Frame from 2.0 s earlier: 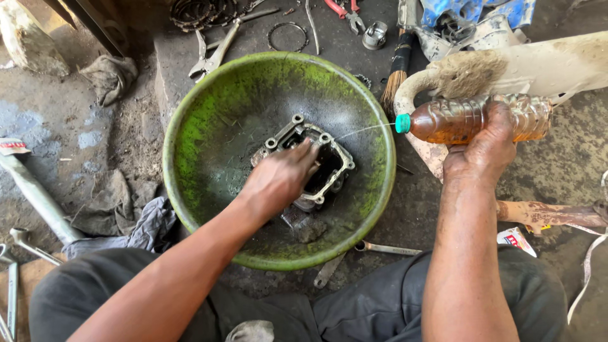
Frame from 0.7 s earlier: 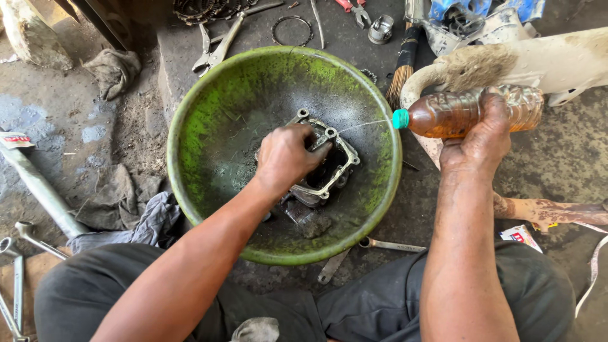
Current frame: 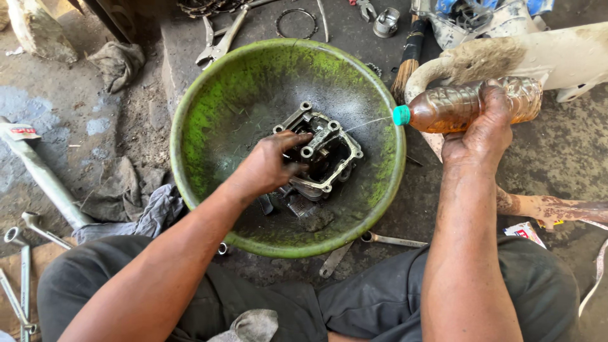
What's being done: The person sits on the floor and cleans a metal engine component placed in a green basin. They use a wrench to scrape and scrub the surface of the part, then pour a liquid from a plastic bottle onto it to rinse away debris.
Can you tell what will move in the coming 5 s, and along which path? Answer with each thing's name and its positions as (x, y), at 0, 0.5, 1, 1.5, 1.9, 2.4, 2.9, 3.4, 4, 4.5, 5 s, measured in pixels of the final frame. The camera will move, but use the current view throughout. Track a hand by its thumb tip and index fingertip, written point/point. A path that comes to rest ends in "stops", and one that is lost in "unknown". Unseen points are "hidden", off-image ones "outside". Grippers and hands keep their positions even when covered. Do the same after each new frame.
plastic bottle of amber liquid with teal cap: (470, 106) (469, 106) (489, 107) (497, 108) (493, 107) (493, 108) (497, 108) (497, 109) (495, 110) (483, 102) (448, 83)
left hand: (310, 166)/(308, 134) (320, 161)/(307, 129) (314, 152)/(334, 136) (338, 133)/(333, 121) (331, 133)/(334, 126) (328, 137)/(333, 131) (327, 148)/(331, 125) (329, 148)/(328, 130) (333, 145)/(341, 138) (300, 126)/(305, 98) (301, 113)/(302, 90)
right hand: (493, 84)/(488, 78) (490, 86)/(486, 79) (517, 87)/(514, 82) (526, 89)/(520, 85) (516, 90)/(517, 89) (516, 89)/(522, 85) (519, 90)/(534, 93) (514, 94)/(535, 97) (514, 94)/(531, 92) (505, 86)/(511, 81) (463, 67)/(489, 74)

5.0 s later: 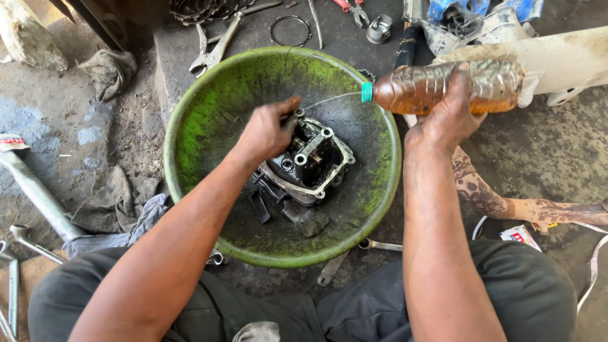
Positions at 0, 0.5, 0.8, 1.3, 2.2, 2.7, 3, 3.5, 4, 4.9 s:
plastic bottle of amber liquid with teal cap: (445, 88) (438, 85) (438, 85) (438, 83) (414, 78) (432, 74) (433, 75) (421, 74) (411, 71) (397, 59)
left hand: (298, 120)/(298, 97) (304, 114)/(304, 108) (300, 98)/(302, 104) (302, 117)/(305, 106) (275, 134)/(278, 128) (288, 121)/(289, 97) (294, 115)/(302, 107) (281, 117)/(283, 121) (269, 198)/(273, 166) (277, 183)/(278, 165)
right hand: (459, 72)/(485, 79) (448, 70)/(486, 74) (449, 70)/(485, 77) (446, 70)/(484, 69) (419, 59)/(448, 52) (434, 63)/(484, 68) (438, 62)/(480, 62) (425, 60)/(463, 50) (412, 56)/(448, 43) (385, 53)/(444, 26)

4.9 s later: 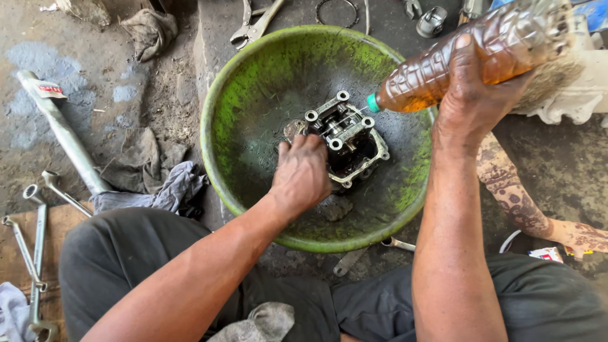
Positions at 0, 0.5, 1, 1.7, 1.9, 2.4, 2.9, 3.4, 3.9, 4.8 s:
plastic bottle of amber liquid with teal cap: (470, 60) (464, 61) (461, 61) (451, 56) (440, 57) (421, 60) (468, 63) (481, 59) (486, 61) (522, 59)
left hand: (314, 171)/(316, 154) (306, 158)/(310, 141) (298, 174)/(316, 151) (299, 172)/(311, 140) (297, 173)/(307, 147) (303, 175)/(314, 156) (311, 177)/(313, 169) (340, 164)/(341, 131) (342, 161)/(336, 132) (344, 128)/(352, 109)
right hand: (462, 51)/(529, 31) (453, 52)/(525, 29) (448, 53)/(521, 26) (420, 53)/(503, 16) (401, 61)/(477, 18) (383, 69)/(459, 20) (439, 63)/(510, 20) (462, 49)/(537, 16) (454, 63)/(534, 16) (508, 54)/(605, 53)

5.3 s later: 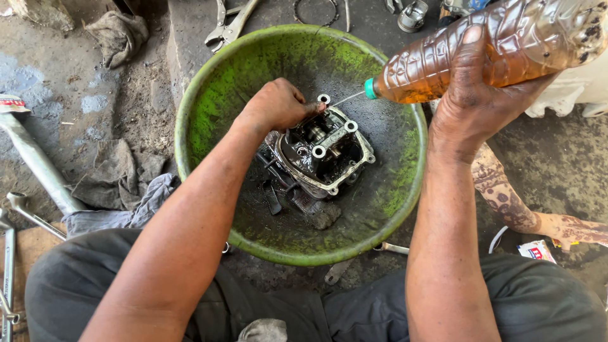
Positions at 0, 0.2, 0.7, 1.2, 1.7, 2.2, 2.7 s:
plastic bottle of amber liquid with teal cap: (485, 50) (469, 49) (430, 51) (442, 52) (429, 49) (419, 44) (494, 21)
metal engine cylinder head: (321, 149) (321, 149) (321, 149) (321, 149) (321, 149) (317, 144) (284, 91)
left hand: (319, 109)/(302, 108) (323, 103)/(329, 88) (298, 112)/(303, 114) (298, 149)/(292, 115) (301, 148)/(301, 118) (326, 167)/(281, 105) (285, 117)/(315, 85)
right hand: (467, 47)/(555, 35) (442, 48)/(538, 37) (401, 53)/(486, 30) (417, 50)/(495, 32) (397, 53)/(480, 19) (385, 53)/(468, 16) (473, 25)/outside

